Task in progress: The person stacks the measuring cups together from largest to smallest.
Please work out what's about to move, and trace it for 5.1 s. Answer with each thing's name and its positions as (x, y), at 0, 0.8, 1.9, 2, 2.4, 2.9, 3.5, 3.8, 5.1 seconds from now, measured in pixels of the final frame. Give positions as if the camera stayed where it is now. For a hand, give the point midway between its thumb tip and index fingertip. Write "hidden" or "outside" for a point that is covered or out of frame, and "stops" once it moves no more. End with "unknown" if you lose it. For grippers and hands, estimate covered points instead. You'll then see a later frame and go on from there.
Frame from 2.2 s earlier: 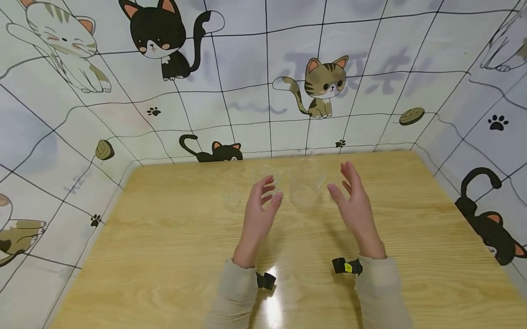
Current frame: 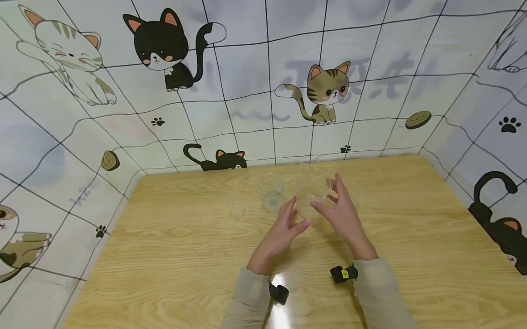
large clear measuring cup: (313, 193) (313, 193) (311, 195) (311, 196) (309, 197) (308, 198) (307, 200) (306, 200) (303, 207)
left hand: (305, 208) (300, 209) (296, 210) stops
right hand: (328, 187) (329, 187) (323, 191) (322, 191) (321, 191) (319, 194) (318, 196) (317, 197) (314, 203)

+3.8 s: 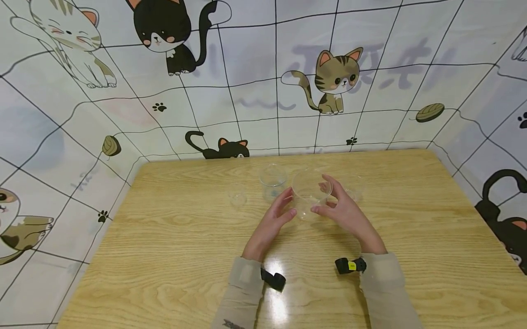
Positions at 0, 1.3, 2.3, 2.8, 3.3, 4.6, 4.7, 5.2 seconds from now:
large clear measuring cup: (310, 194) (307, 200) (304, 202) (303, 203) (303, 203) (294, 209) stops
left hand: (296, 199) (298, 202) (298, 203) (298, 203) (297, 204) (288, 210) stops
right hand: (321, 190) (318, 196) (316, 198) (316, 198) (315, 199) (306, 204) stops

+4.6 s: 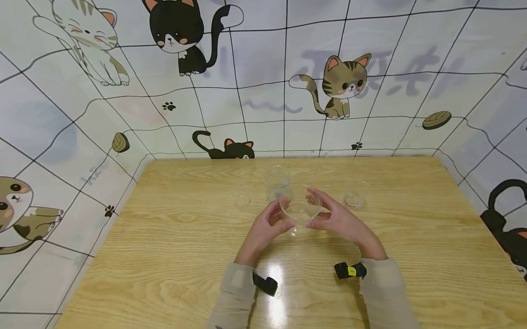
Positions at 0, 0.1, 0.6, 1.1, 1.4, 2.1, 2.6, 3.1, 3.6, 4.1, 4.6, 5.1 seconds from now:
large clear measuring cup: (299, 210) (299, 210) (297, 212) (293, 214) (291, 215) (286, 216) (284, 217) stops
right hand: (311, 205) (310, 206) (310, 207) (306, 208) (302, 209) (298, 210) (297, 210) (296, 210) (296, 210) (303, 209) (310, 197) (311, 176)

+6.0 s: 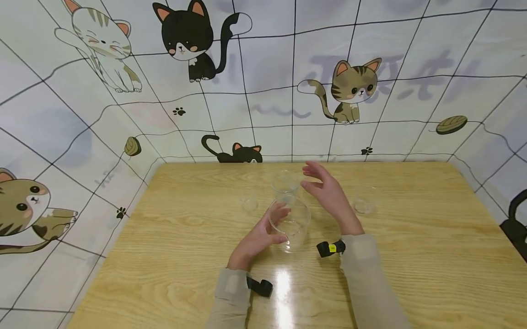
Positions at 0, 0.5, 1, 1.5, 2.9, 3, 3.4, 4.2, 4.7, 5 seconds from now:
right hand: (306, 171) (302, 176) (298, 179) (295, 181) (293, 183) (294, 183) stops

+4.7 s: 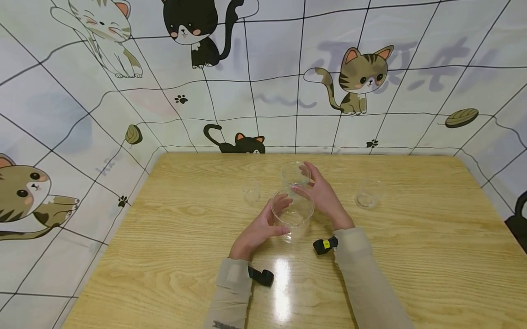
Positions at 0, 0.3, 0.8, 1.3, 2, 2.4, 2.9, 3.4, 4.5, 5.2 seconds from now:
medium clear measuring cup: (296, 179) (296, 179) (299, 178) (303, 176) (308, 170) (309, 167) (310, 166) (310, 167) (300, 177) (297, 181)
right hand: (301, 173) (302, 174) (305, 173) (308, 171) (315, 163) (315, 161) (318, 162) (317, 161) (305, 170) (303, 173)

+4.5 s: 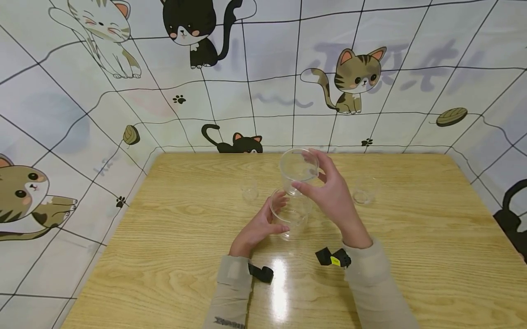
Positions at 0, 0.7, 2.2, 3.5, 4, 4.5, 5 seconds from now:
medium clear measuring cup: (299, 174) (296, 178) (291, 191) (290, 194) (291, 196) stops
right hand: (303, 167) (301, 170) (298, 182) (295, 187) (295, 189) stops

